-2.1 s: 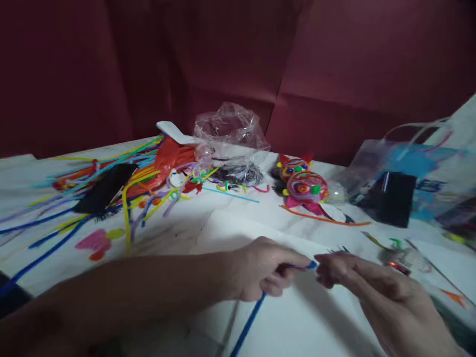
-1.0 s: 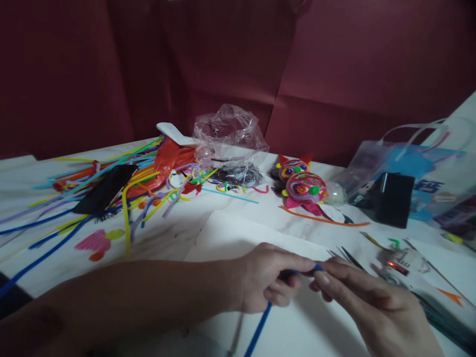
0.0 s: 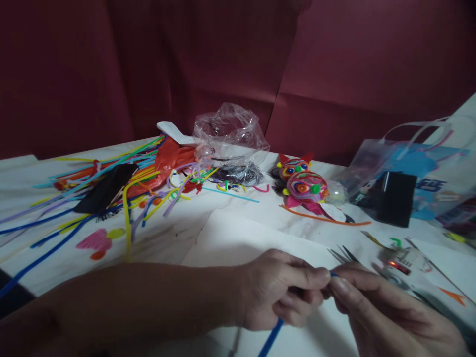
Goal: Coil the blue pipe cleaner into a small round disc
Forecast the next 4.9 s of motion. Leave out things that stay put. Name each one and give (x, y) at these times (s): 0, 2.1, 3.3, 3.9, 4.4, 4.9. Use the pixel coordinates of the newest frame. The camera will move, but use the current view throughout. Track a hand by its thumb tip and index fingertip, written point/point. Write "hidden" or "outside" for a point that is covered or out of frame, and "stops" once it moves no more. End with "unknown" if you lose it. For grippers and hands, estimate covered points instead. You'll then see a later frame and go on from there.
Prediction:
blue pipe cleaner: (277, 327) (277, 328) (261, 309) (268, 315) (271, 326) (275, 322)
left hand: (338, 273)/(321, 286) (331, 278)/(325, 296) (340, 282)/(314, 286) (320, 269)/(304, 278) (344, 278)/(300, 284) (326, 270)/(317, 282)

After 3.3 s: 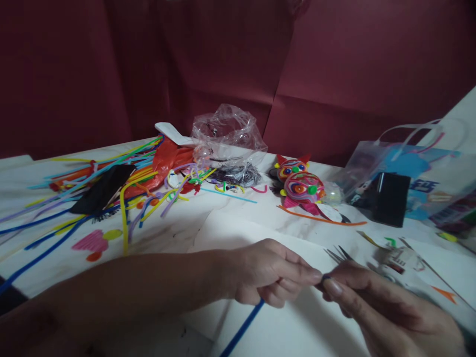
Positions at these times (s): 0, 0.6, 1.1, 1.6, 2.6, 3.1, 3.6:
blue pipe cleaner: (258, 307) (265, 313) (268, 325) (272, 320) (276, 333) (250, 302) (272, 326)
left hand: (335, 280)/(310, 284) (317, 267)/(300, 276) (339, 276)/(297, 282) (322, 268)/(313, 280) (343, 275)/(312, 290) (331, 287)/(302, 287) (332, 279)/(314, 289)
right hand: (326, 285)/(329, 300) (314, 276)/(310, 273) (330, 290)/(332, 292) (318, 280)/(313, 284) (337, 290)/(335, 286) (319, 288)/(313, 297) (333, 289)/(329, 289)

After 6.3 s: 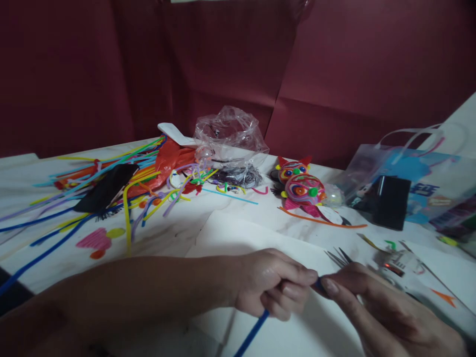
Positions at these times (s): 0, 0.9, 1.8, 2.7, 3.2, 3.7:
blue pipe cleaner: (263, 317) (256, 305) (273, 321) (276, 332) (250, 296) (271, 324)
left hand: (320, 282)/(305, 285) (328, 281)/(303, 282) (332, 276)/(318, 281) (343, 283)/(331, 306) (332, 284)/(304, 287) (333, 280)/(313, 288)
right hand: (325, 287)/(324, 298) (324, 292)/(317, 290) (333, 283)/(325, 283) unknown

